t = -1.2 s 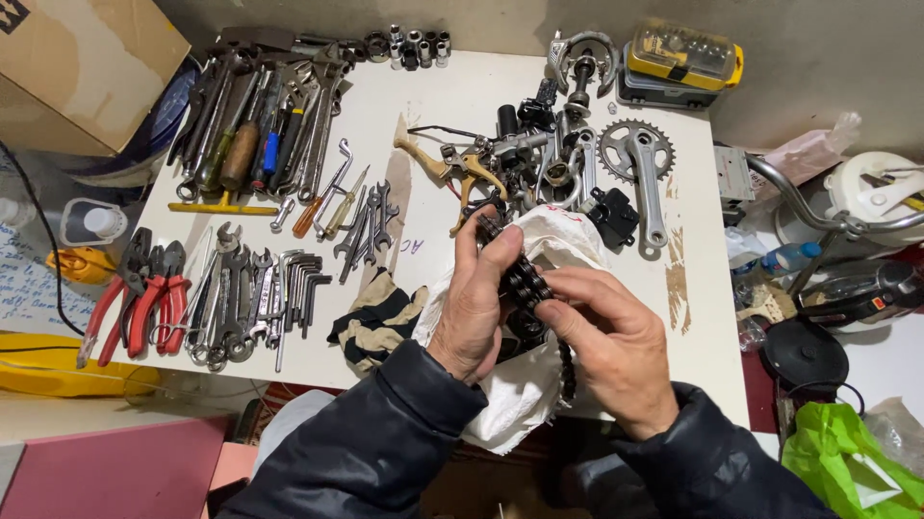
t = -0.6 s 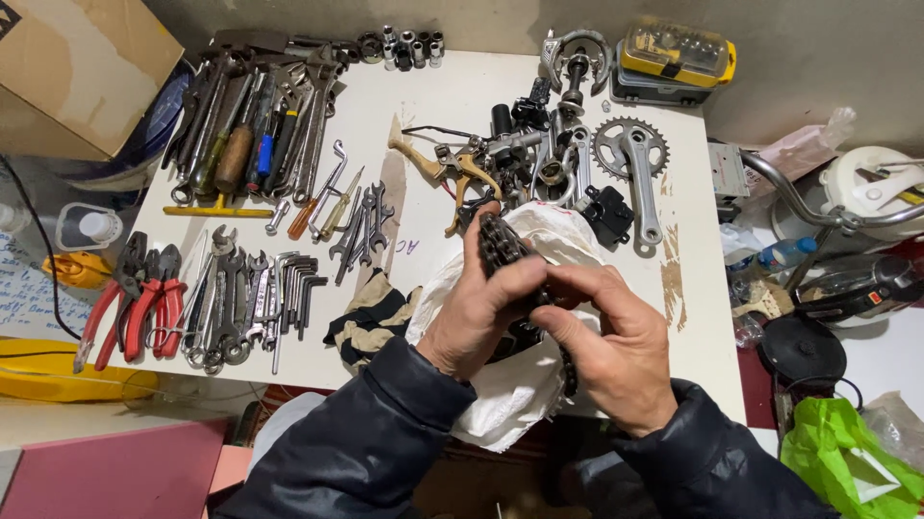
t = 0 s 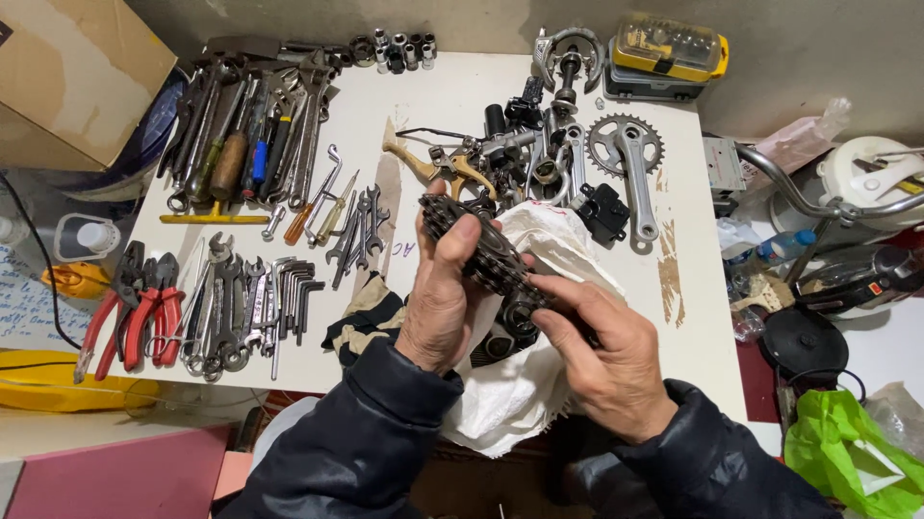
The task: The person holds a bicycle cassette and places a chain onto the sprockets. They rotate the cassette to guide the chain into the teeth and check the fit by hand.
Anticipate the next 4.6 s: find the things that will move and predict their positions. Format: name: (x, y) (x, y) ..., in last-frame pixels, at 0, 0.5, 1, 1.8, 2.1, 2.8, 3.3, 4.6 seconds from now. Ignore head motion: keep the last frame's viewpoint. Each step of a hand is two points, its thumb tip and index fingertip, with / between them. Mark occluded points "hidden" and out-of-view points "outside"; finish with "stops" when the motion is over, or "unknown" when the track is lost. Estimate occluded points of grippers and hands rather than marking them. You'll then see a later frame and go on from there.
bicycle cassette wrapped with dark chain: (484, 254) (498, 266) (501, 269) (515, 278) (506, 278) (498, 273) (517, 281) (542, 282)
left hand: (467, 224)/(449, 188) (457, 217)/(489, 222) (451, 210)/(503, 246) (447, 225)/(536, 256) (484, 242)/(477, 226) (483, 237)/(468, 221) (469, 215)/(523, 258) (512, 247)/(515, 246)
right hand: (539, 315)/(534, 280) (540, 301)/(532, 272) (548, 293)/(538, 263) (529, 313)/(541, 264) (523, 305)/(527, 266) (543, 284)/(533, 275) (568, 284)/(541, 253) (544, 280)/(574, 229)

